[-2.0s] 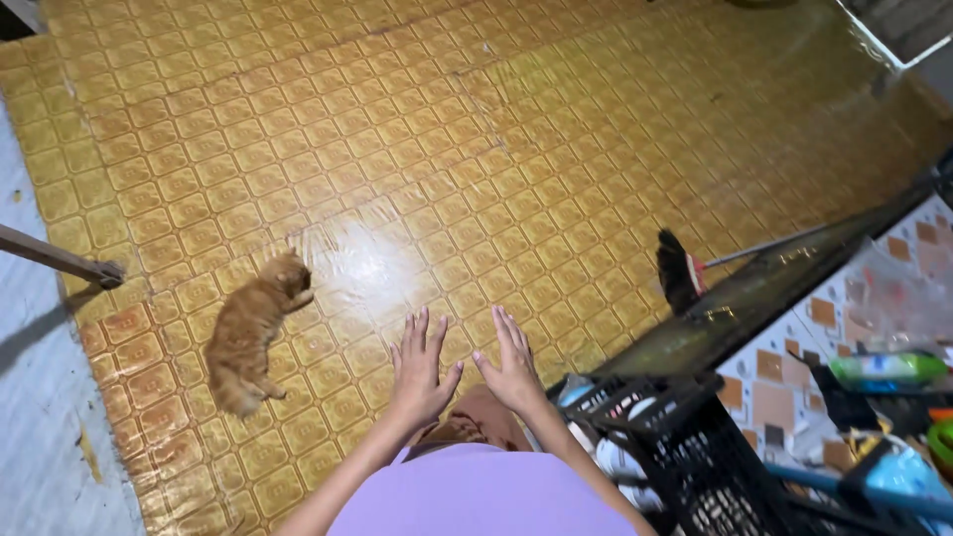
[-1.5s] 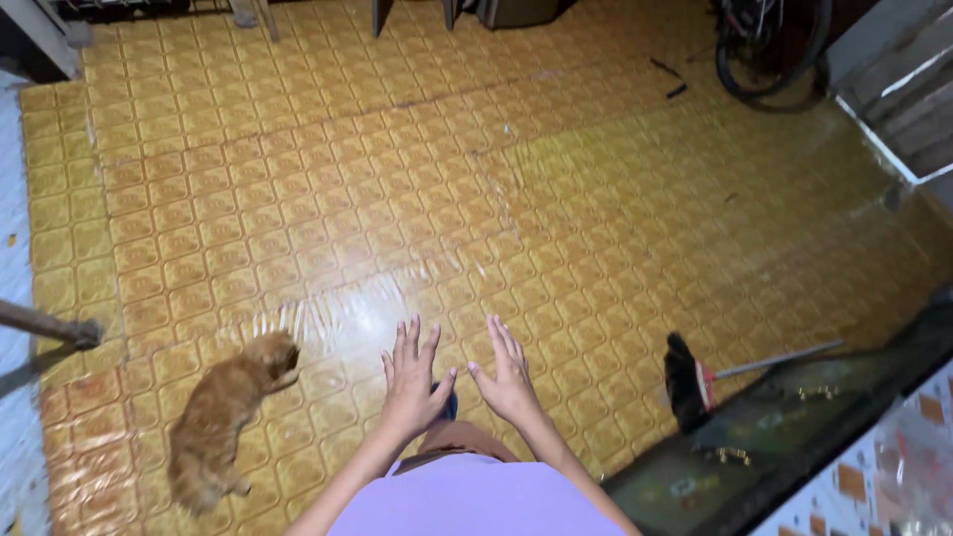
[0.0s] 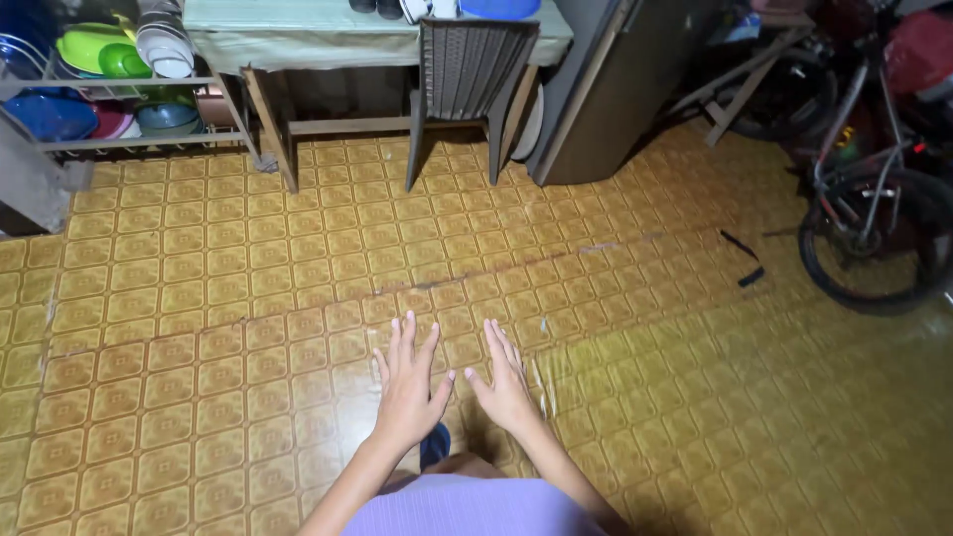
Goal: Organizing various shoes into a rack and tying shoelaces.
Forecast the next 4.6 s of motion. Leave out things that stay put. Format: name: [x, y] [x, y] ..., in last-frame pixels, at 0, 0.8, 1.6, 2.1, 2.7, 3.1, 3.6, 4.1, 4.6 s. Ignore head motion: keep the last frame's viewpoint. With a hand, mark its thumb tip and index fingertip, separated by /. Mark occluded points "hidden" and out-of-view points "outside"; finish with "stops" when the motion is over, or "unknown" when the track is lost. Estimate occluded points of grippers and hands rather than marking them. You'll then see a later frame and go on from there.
white sneaker with navy stripes: [415, 9] [415, 9] [415, 9] [415, 9] [427, 4] outside outside [322, 36] [323, 45]
left hand: [450, 378]/[434, 326] [447, 126]/[434, 91] [443, 8]/outside outside [430, 2]/outside outside outside [344, 44]/[331, 42] [339, 31]/[313, 31]
right hand: [470, 373]/[491, 322] [454, 136]/[468, 103] [443, 18]/outside outside [434, 12]/[439, 6] outside outside [350, 17]/[344, 17] [341, 19]/[336, 15]

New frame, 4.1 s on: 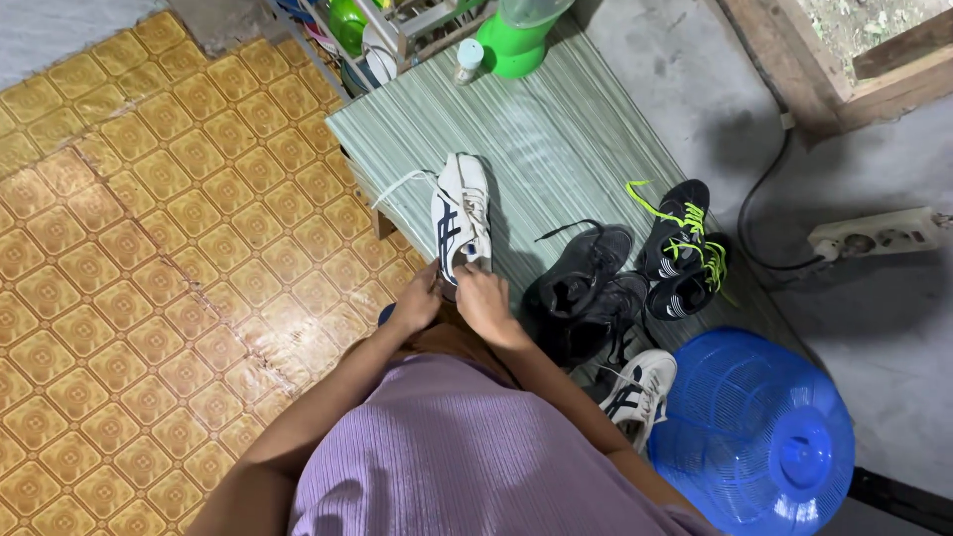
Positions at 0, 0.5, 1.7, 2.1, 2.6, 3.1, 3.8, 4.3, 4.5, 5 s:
white sneaker with navy stripes: [462, 217] [450, 227] [445, 239] [443, 239] [443, 241] [442, 242] [438, 233] stops
left hand: [439, 284]/[439, 256] [451, 268]/[430, 230] [441, 237]/[437, 235] [438, 202]/[439, 204] [446, 218]/[442, 210] [440, 218]/[438, 213] [402, 232]/[393, 237] [431, 261]/[423, 224] [421, 256]/[417, 228] [426, 254]/[411, 238]
right hand: [464, 288]/[461, 278] [459, 270]/[464, 257] [457, 246]/[459, 238] [454, 212]/[445, 209] [461, 217]/[460, 188] [446, 220]/[448, 222] [531, 221]/[520, 221] [446, 250]/[445, 217] [458, 246]/[453, 224] [457, 245]/[464, 243]

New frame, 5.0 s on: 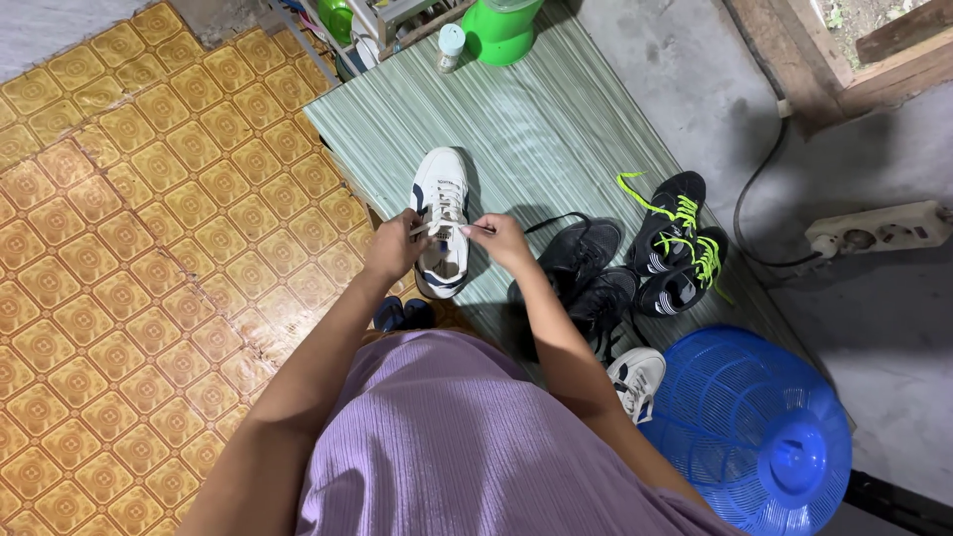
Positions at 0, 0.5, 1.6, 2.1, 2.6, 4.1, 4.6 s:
left hand: [433, 241]/[419, 225] [411, 189]/[420, 203] [451, 222]/[445, 217] [443, 212]/[437, 209] [442, 211]/[437, 212] [437, 246]/[409, 203] [426, 236]/[416, 194]
right hand: [464, 233]/[472, 232] [487, 197]/[477, 202] [458, 203]/[462, 203] [445, 231]/[445, 224] [450, 215]/[454, 209] [470, 236]/[480, 203] [466, 231]/[474, 199]

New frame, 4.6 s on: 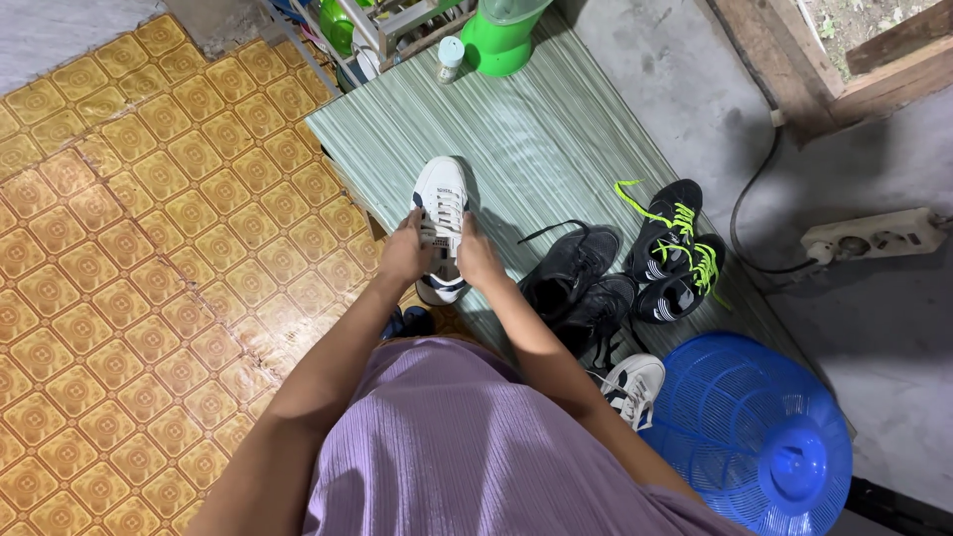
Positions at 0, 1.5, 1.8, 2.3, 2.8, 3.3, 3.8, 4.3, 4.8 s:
white sneaker with navy stripes: [442, 228] [437, 212] [411, 184] [392, 159] [391, 157] [397, 137] stops
white sneaker with navy stripes: [633, 389] [633, 389] [633, 389] [633, 389] [633, 389] [633, 389] [633, 389] [726, 364] [728, 355]
left hand: [426, 246]/[415, 204] [425, 235]/[430, 217] [393, 199]/[394, 183] [377, 170]/[364, 149] [380, 165]/[360, 149] [456, 157]/[453, 128] [657, 287]/[683, 276] [665, 371]/[679, 353] [671, 380]/[697, 370]
right hand: [465, 240]/[473, 208] [458, 229]/[467, 191] [428, 190]/[436, 154] [405, 158]/[409, 123] [401, 158]/[414, 120] [461, 170]/[485, 132] [665, 297]/[700, 290] [685, 395]/[713, 400] [692, 389]/[689, 386]

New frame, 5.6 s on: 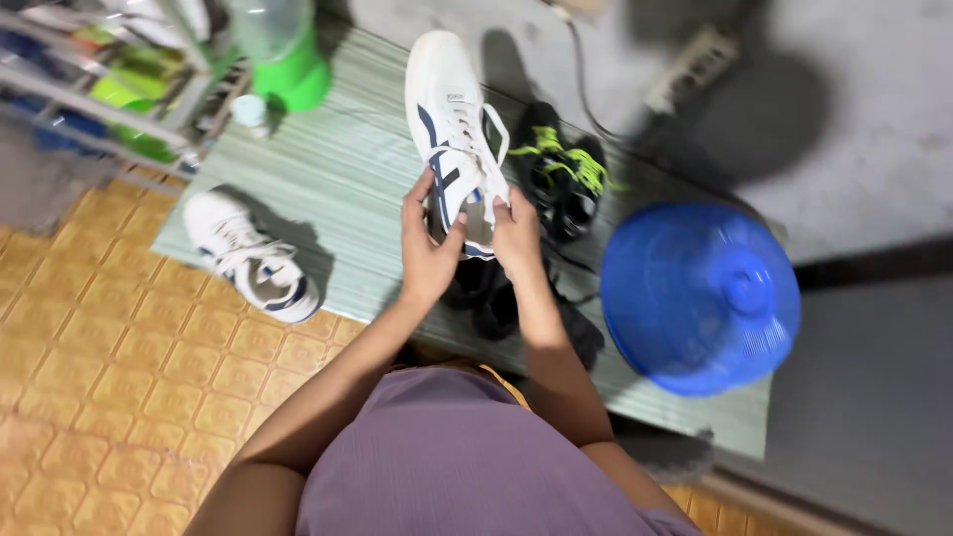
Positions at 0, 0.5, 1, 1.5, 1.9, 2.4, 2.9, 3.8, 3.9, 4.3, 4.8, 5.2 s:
white sneaker with navy stripes: [456, 146] [355, 230] [360, 259] [355, 255] [354, 262] [347, 263] [349, 263] [346, 263] [344, 263] [343, 261] [358, 255] [357, 261]
left hand: [461, 218]/[428, 172] [361, 269]/[320, 238] [351, 293]/[325, 270] [359, 282]/[320, 261] [340, 252]/[335, 252] [336, 262]/[327, 265] [333, 255]/[326, 265] [325, 234]/[326, 246] [331, 240]/[331, 242] [318, 231]/[312, 211] [292, 265]/[285, 264] [325, 285]/[328, 270]
right hand: [496, 198]/[494, 181] [392, 247]/[389, 243] [395, 270]/[396, 259] [374, 269]/[376, 241] [371, 253]/[372, 253] [391, 161]/[383, 170] [353, 239]/[370, 249] [331, 198]/[329, 216] [328, 198]/[328, 217] [322, 210]/[325, 218] [403, 216]/[394, 215] [378, 258]/[378, 216]

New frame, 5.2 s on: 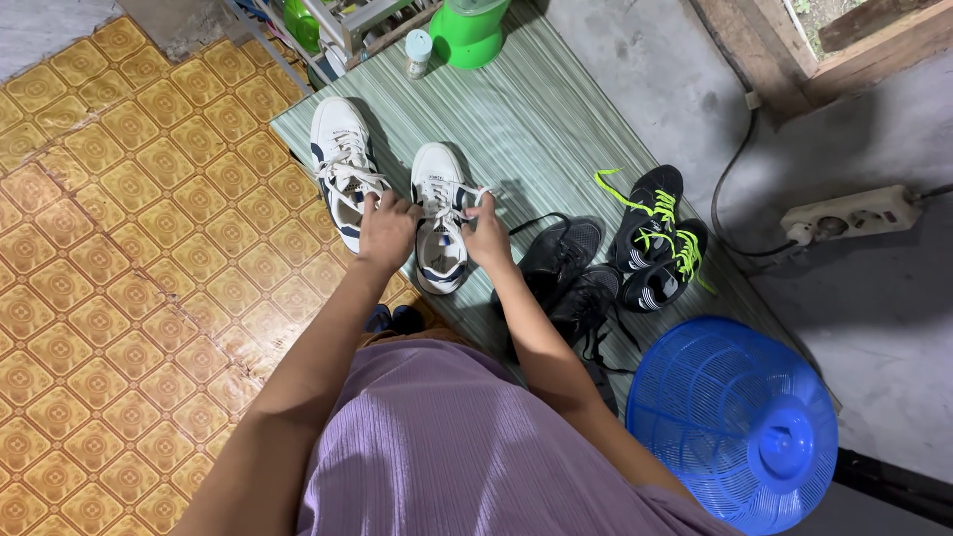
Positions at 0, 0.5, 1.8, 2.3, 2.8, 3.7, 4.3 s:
left hand: [406, 229]/[415, 215] [409, 196]/[400, 208] [439, 200]/[432, 199] [443, 206]/[429, 199] [435, 198]/[424, 199] [392, 204]/[389, 203] [391, 205]/[388, 206]
right hand: [463, 226]/[484, 187] [474, 218]/[480, 227] [439, 188]/[439, 188] [450, 190]/[446, 186] [433, 217]/[441, 207] [476, 208]/[475, 213] [485, 213]/[484, 211]

